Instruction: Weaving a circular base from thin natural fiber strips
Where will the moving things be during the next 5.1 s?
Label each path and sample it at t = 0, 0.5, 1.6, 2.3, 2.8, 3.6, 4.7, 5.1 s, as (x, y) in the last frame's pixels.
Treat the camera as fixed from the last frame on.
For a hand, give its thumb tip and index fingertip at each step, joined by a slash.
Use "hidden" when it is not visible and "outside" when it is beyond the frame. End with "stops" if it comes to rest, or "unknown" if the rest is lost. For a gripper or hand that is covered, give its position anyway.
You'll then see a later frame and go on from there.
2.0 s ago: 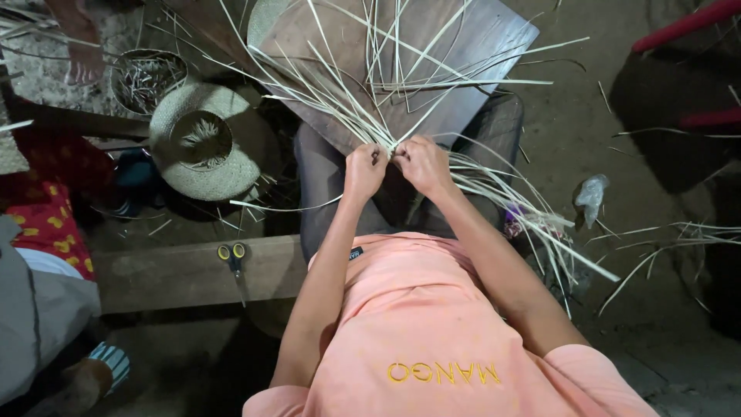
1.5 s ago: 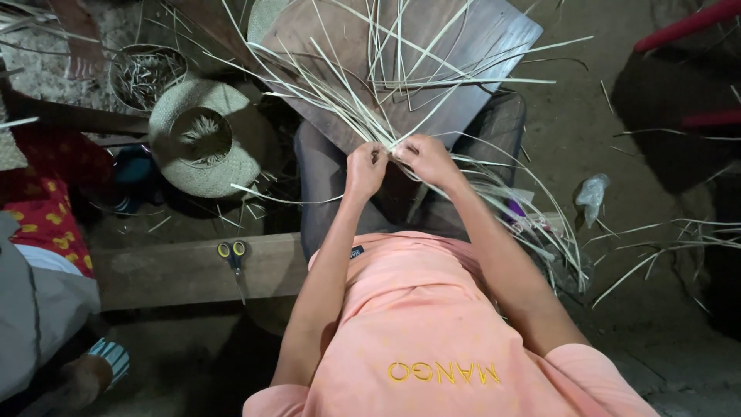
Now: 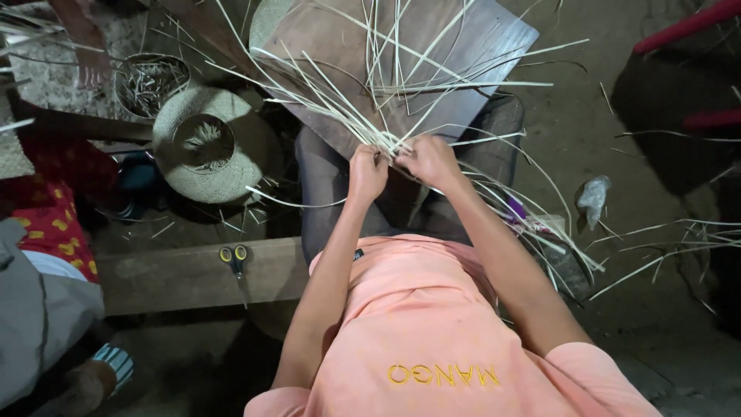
right hand: (395, 159)/(414, 161) (390, 146)/(391, 151) (389, 159)/(395, 149) (398, 154)/(417, 161) (395, 147)/(397, 152) (390, 155)/(399, 150) (387, 145)/(393, 139) (401, 159)/(408, 154)

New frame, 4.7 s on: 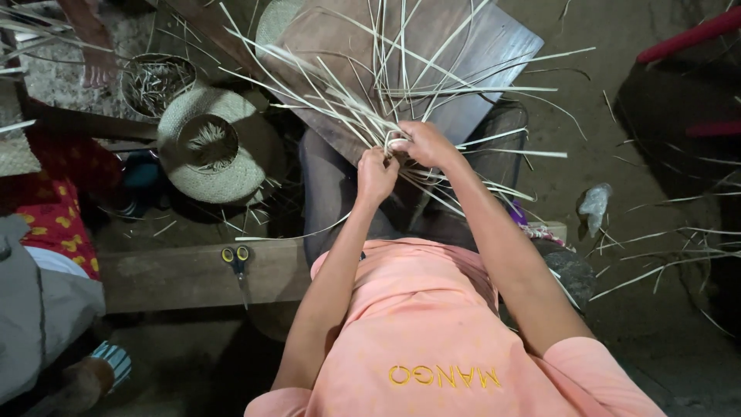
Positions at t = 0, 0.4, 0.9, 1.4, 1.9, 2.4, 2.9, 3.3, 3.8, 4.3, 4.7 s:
woven base of pale fiber strips: (393, 147) (397, 153) (401, 151) (401, 150) (400, 150) (400, 152) (399, 155) (401, 154) (393, 163) stops
right hand: (390, 149)/(396, 143) (404, 164)/(411, 158) (412, 149)/(414, 147) (406, 144)/(411, 139) (404, 150)/(405, 149) (402, 152)/(414, 156) (399, 161)/(405, 154) (410, 150)/(417, 154) (376, 196)/(387, 186) (368, 220)/(377, 186) (371, 219)/(379, 188)

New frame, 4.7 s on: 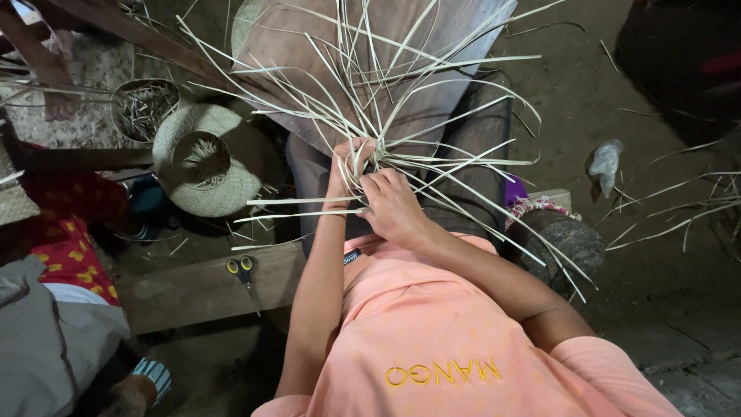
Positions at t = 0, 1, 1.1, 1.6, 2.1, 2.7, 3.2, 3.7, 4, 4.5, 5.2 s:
left hand: (373, 141)/(377, 143) (365, 140)/(361, 144) (364, 137)/(362, 140) (369, 145)/(366, 148) (379, 146)/(378, 143) (369, 138)/(371, 139) (374, 149)/(372, 151) (370, 149)/(372, 151) (371, 152)/(374, 151) (367, 149)/(370, 151) (380, 145)/(376, 139)
right hand: (359, 214)/(361, 182) (388, 121)/(387, 122) (387, 122)/(390, 128) (386, 154)/(389, 157) (379, 180)/(386, 149) (394, 166)/(391, 141) (389, 168)/(386, 147) (387, 150)/(392, 152) (389, 144)/(395, 149) (386, 143)/(388, 143) (383, 165)/(386, 147)

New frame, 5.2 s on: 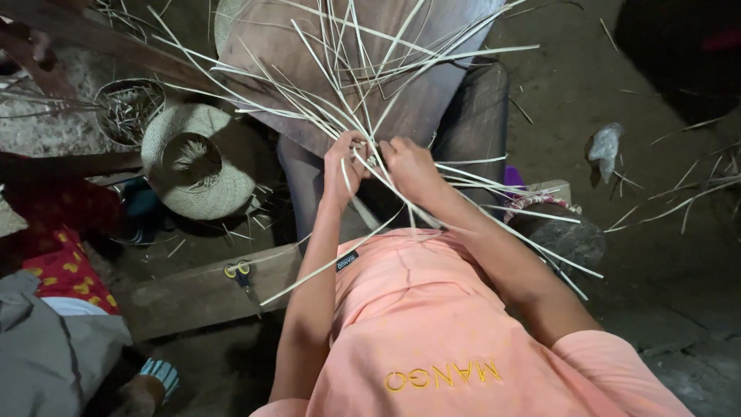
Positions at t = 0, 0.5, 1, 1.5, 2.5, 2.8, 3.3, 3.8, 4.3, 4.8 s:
woven base of pale fiber strips: (372, 153) (367, 155) (364, 157) (367, 154) (357, 154) (356, 150) (357, 147) (368, 154) (367, 161) (366, 162)
single pale fiber strip: hidden hidden hidden hidden (358, 72) (355, 83) hidden hidden hidden (404, 113)
left hand: (374, 146)/(370, 140) (276, 104)/(277, 103) (352, 172)/(355, 165) (364, 160)/(354, 162) (362, 157)/(355, 161) (359, 153)/(350, 161) (355, 132)/(360, 135) (373, 151)/(371, 160) (378, 167)/(376, 173) (379, 170)/(380, 183)
right hand: (379, 165)/(381, 147) (379, 163)/(379, 149) (379, 163)/(378, 145) (387, 165)/(377, 145) (348, 81)/(349, 68) (347, 87)/(353, 82) (372, 149)/(365, 144) (382, 141)/(382, 139) (492, 68)/(484, 65) (381, 169)/(379, 166)

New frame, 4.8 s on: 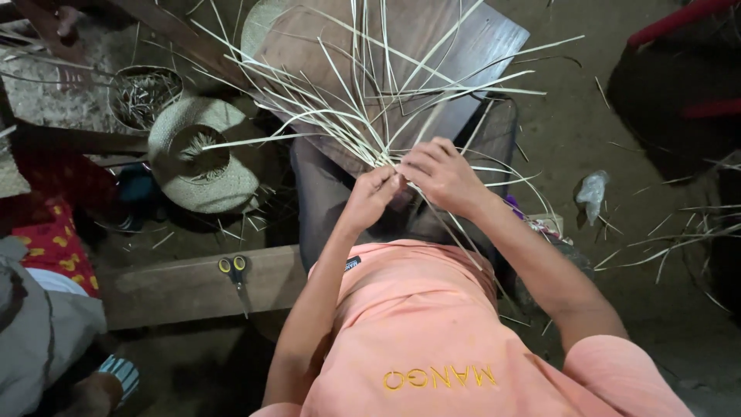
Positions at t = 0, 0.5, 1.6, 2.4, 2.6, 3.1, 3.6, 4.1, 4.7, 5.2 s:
woven base of pale fiber strips: (390, 166) (387, 166) (387, 159) (378, 153) (377, 152) (373, 154) stops
single pale fiber strip: (431, 125) (423, 165) (366, 174) hidden hidden hidden hidden hidden hidden hidden
left hand: (399, 177)/(398, 188) (407, 209)/(408, 219) (338, 190)/(339, 194) (372, 162)/(372, 166) (371, 161)/(373, 163) stops
right hand: (404, 174)/(401, 171) (444, 117)/(448, 113) (397, 153)/(404, 159) (377, 150)/(388, 148) (380, 147)/(387, 145) (381, 159)/(378, 157) (371, 155)/(376, 151) (395, 160)/(377, 156) (376, 149)/(377, 149) (374, 155)/(376, 149)

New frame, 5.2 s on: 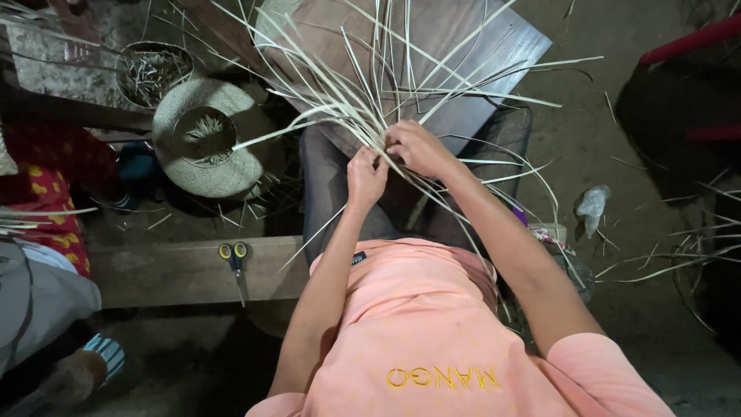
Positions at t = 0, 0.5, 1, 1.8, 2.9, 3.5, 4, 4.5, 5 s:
single pale fiber strip: hidden hidden hidden (418, 95) (373, 167) hidden hidden hidden hidden
left hand: (385, 154)/(383, 154) (385, 155)/(381, 157) (383, 156)/(382, 159) (388, 155)/(385, 159) (363, 176)/(362, 179) (377, 160)/(379, 162) (376, 164)/(378, 155) (380, 160)/(381, 157) (379, 162)/(382, 160)
right hand: (387, 151)/(390, 146) (391, 144)/(388, 143) (385, 188)/(401, 181) (414, 102)/(420, 93) (394, 143)/(399, 143) (390, 145)/(398, 144) (380, 143)/(381, 145) (381, 152)/(385, 150) (393, 146)/(387, 151)

